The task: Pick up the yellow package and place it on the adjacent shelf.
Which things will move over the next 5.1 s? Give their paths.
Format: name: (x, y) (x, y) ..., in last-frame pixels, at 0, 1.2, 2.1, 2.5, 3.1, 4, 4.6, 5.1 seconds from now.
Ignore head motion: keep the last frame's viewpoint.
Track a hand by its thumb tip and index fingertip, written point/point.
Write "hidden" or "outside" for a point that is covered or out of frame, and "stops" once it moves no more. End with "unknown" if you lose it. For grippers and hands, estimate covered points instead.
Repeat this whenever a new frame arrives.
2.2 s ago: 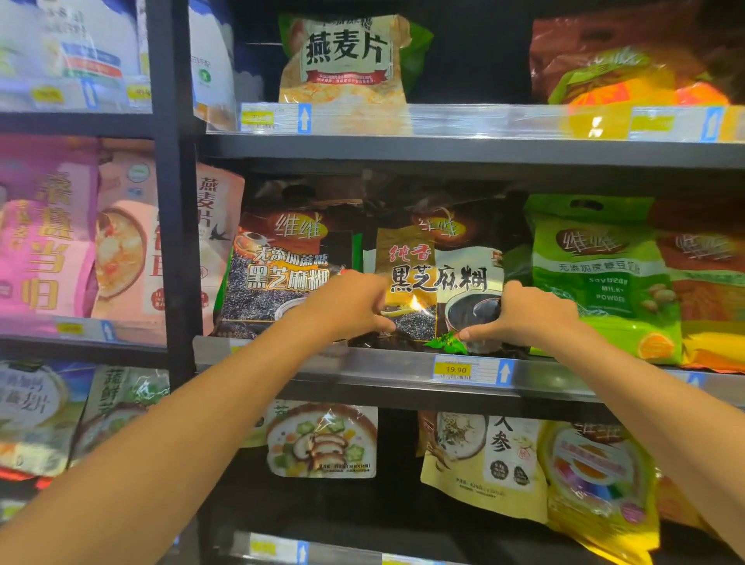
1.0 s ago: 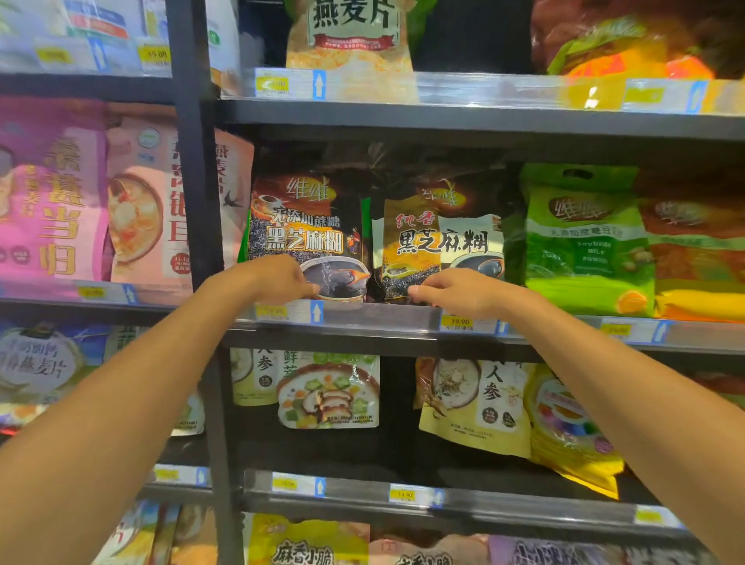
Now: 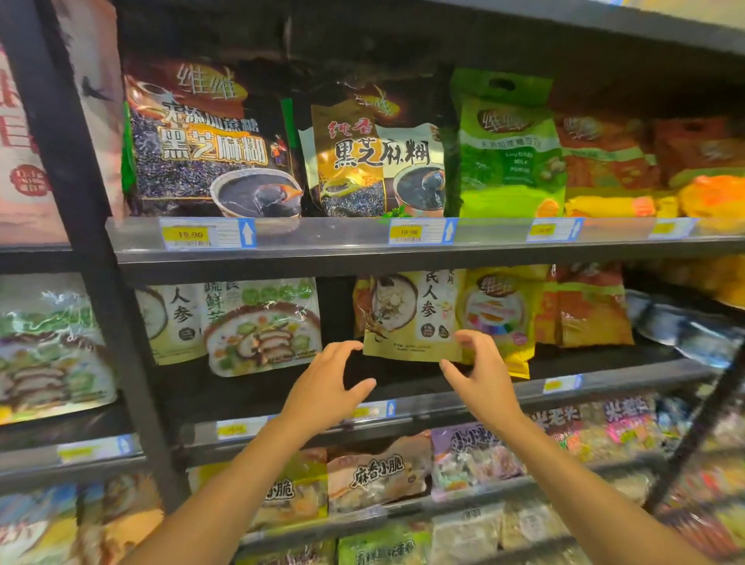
yellow astragalus ginseng oatmeal package: (413, 315) (416, 308) (440, 416) outside outside hidden outside outside
left hand: (377, 378)/(364, 342) (403, 297)/(391, 302) (412, 378)/(415, 381) (476, 541)/(458, 520) outside unknown
right hand: (441, 362)/(454, 334) (436, 313)/(460, 292) (497, 435)/(497, 419) outside outside unknown

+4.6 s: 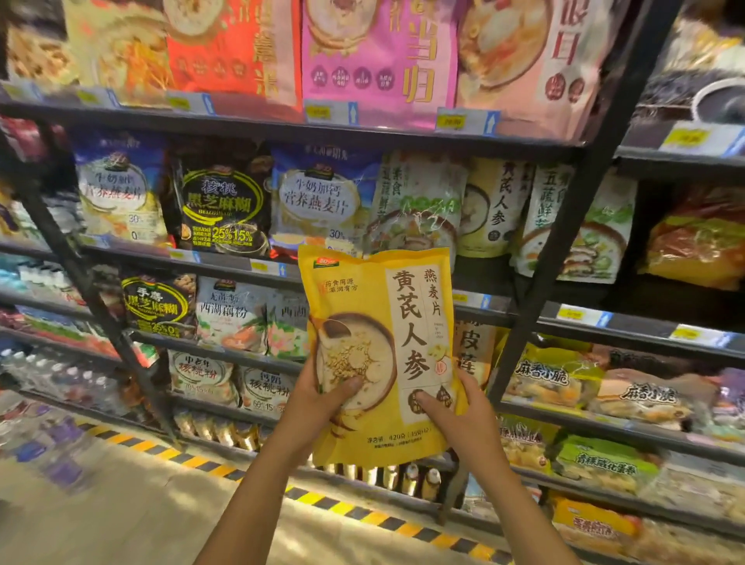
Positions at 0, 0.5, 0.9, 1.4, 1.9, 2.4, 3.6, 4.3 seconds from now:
yellow astragalus ginseng oatmeal package: (382, 353) (450, 235) (475, 229) (495, 228) (492, 225) (496, 220) (497, 226) (497, 226)
left hand: (363, 376)/(346, 341) (441, 243)/(416, 220) (468, 236)/(438, 228) (479, 232)/(462, 235) (427, 266)/(415, 264) (414, 271)/(412, 260) (396, 329)/(377, 288) (580, 355)/(572, 305)
right hand: (420, 390)/(440, 364) (477, 255)/(497, 242) (466, 260)/(508, 243) (474, 257)/(502, 257) (470, 254)/(505, 247) (469, 252)/(515, 229) (437, 313)/(442, 266) (638, 347)/(656, 302)

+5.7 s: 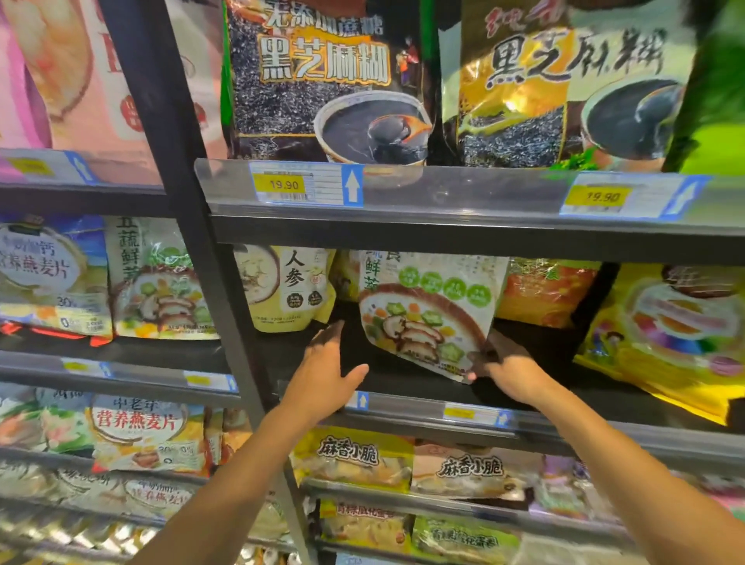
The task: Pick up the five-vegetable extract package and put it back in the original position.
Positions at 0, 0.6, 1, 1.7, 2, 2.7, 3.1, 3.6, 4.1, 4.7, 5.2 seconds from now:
green and white five-vegetable extract package: (428, 309) (495, 321) (500, 328) (440, 448) outside outside outside (48, 395) (126, 288) (147, 283) (156, 289)
left hand: (367, 361)/(338, 316) (427, 357)/(418, 339) (429, 358)/(408, 360) (378, 449)/(387, 420) outside/(305, 527) outside outside outside (68, 294)/(76, 282) (96, 299)/(80, 301) (115, 348)/(98, 325)
right hand: (470, 363)/(467, 338) (568, 375)/(566, 375) (587, 382)/(594, 387) (585, 543)/outside outside outside outside/(75, 542) (70, 443)/(125, 414) (139, 311)/(183, 302) (168, 315)/(207, 315) (157, 353)/(216, 330)

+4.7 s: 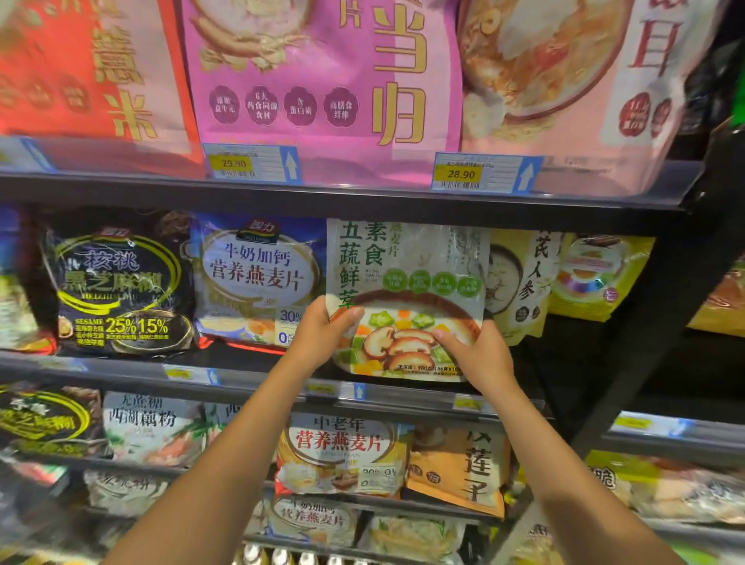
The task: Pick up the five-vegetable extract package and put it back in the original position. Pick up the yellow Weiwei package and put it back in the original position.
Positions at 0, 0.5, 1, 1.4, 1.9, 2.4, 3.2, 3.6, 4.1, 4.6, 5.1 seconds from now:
left hand: (359, 315)/(350, 318) (372, 368)/(334, 342) (370, 351)/(335, 339) (367, 360)/(332, 345) (365, 386)/(326, 342) (384, 501)/(345, 425) outside outside outside outside outside
right hand: (436, 333)/(462, 331) (422, 374)/(464, 348) (422, 358)/(461, 347) (425, 369)/(464, 345) (456, 386)/(491, 347) (474, 491)/(510, 427) outside unknown

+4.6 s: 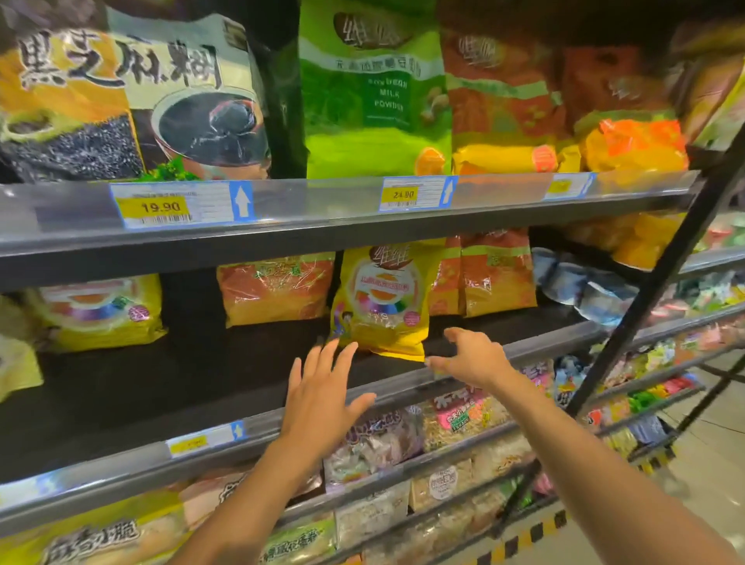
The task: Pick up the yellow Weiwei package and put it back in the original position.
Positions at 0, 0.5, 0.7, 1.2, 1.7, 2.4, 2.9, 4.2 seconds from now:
yellow Weiwei soy milk powder package: (387, 295) (384, 299) (399, 299) (429, 297) (424, 301) (375, 405) outside (116, 337)
left hand: (373, 388)/(350, 337) (378, 388)/(345, 345) (406, 379)/(361, 338) (442, 329)/(423, 327) (443, 297)/(407, 310) (376, 456)/(351, 441) outside (14, 376)/(11, 402)
right hand: (420, 360)/(444, 331) (411, 342)/(423, 339) (448, 348)/(441, 338) (481, 347)/(468, 332) (494, 288)/(466, 297) (440, 410)/(421, 407) outside (110, 383)/(134, 355)

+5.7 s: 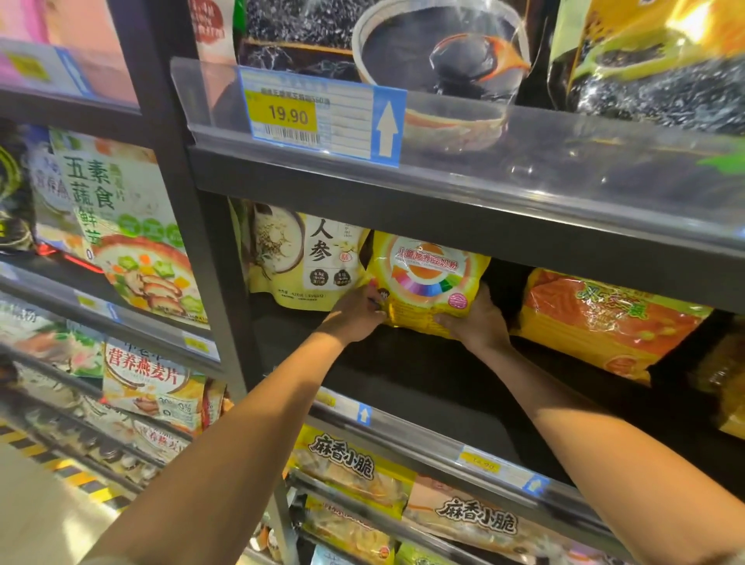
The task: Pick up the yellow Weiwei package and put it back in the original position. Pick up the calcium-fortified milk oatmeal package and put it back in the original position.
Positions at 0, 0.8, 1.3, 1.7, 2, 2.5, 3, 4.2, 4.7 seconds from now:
left hand: (387, 316)/(381, 300) (335, 394)/(338, 363) outside outside outside outside outside outside outside
right hand: (435, 318)/(466, 286) (433, 374)/(472, 338) (118, 540)/(158, 422) outside outside outside outside outside outside

